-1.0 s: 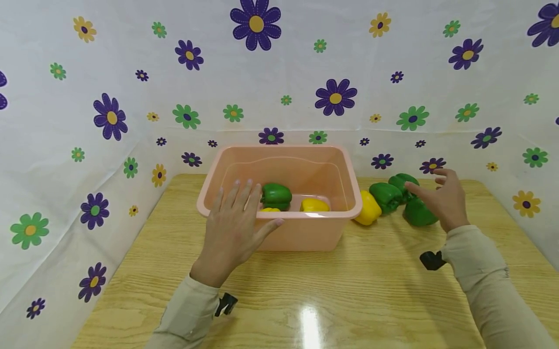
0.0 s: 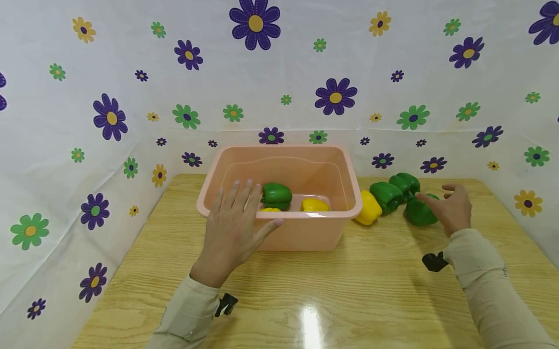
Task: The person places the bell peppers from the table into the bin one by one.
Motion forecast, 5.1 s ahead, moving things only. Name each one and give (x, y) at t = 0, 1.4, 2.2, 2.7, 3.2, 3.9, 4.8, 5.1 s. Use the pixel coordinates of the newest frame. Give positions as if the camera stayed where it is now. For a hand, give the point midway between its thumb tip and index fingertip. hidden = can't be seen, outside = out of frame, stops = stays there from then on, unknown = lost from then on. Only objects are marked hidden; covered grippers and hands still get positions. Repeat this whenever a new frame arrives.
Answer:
green bell pepper: (422, 209) (424, 208) (426, 207) (427, 208) (429, 209) (438, 201) (428, 176) (420, 170)
right hand: (414, 187) (411, 201) (409, 202) (410, 202) (414, 203) (420, 196) (408, 174) (401, 169)

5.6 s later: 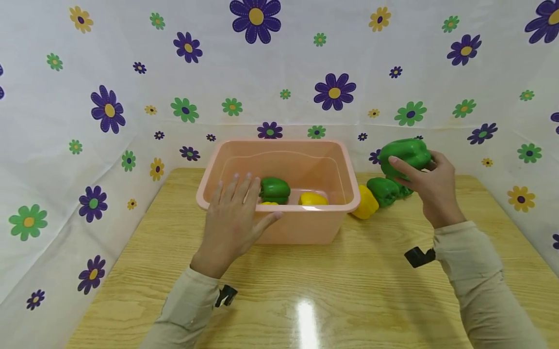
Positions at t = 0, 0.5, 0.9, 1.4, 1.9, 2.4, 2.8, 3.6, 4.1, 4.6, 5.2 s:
green bell pepper: (404, 158) (392, 148) (383, 150) (376, 150) (369, 150) (365, 151) (352, 153) (318, 190) stops
right hand: (386, 156) (374, 148) (367, 148) (361, 148) (355, 147) (351, 147) (350, 147) (356, 145) (366, 146) (375, 152) (375, 166)

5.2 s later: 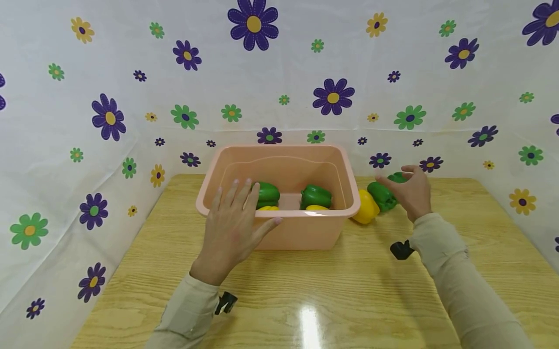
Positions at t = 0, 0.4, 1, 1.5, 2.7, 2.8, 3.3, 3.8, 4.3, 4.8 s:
right hand: (375, 171) (374, 177) (372, 182) (373, 186) (375, 191) (375, 192) (374, 192) (375, 192) (375, 193) (379, 188)

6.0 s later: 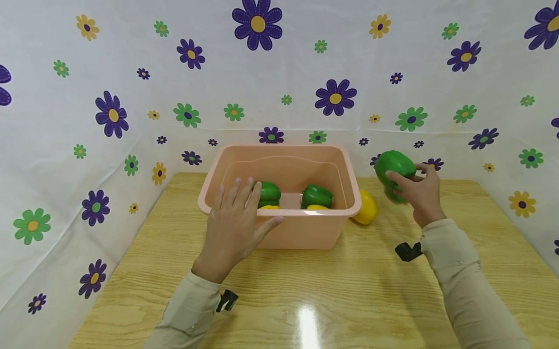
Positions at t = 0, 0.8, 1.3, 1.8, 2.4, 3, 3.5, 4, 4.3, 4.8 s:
green bell pepper: (395, 170) (390, 153) (384, 147) (374, 148) (368, 148) (365, 147) (363, 147) (363, 146) (362, 147) (332, 167)
right hand: (384, 168) (381, 154) (374, 149) (366, 151) (361, 151) stops

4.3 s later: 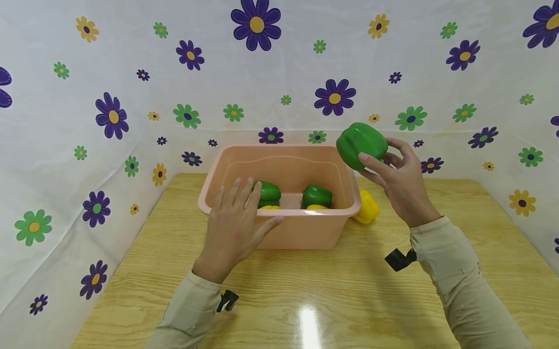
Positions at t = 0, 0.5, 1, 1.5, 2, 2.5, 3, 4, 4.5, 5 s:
green bell pepper: (362, 146) (332, 167) (290, 202) stops
right hand: (355, 149) (356, 149) (358, 149) (367, 147) (384, 146) (396, 155) (395, 166) (390, 180) stops

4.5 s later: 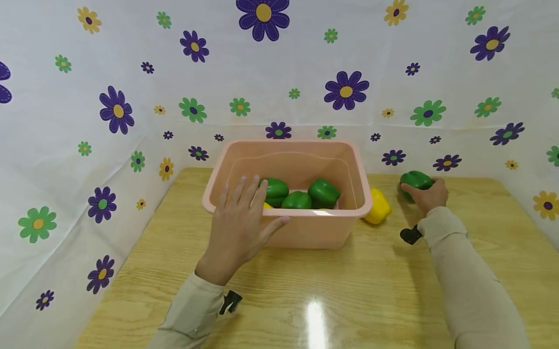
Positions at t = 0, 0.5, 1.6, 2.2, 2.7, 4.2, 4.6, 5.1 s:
green bell pepper: (416, 184) (417, 187) (424, 173) (422, 155) (415, 140) (383, 125) (378, 125) (360, 132)
right hand: (401, 181) (403, 183) (409, 168) (406, 152) (400, 139) (373, 124) (371, 124) (368, 126)

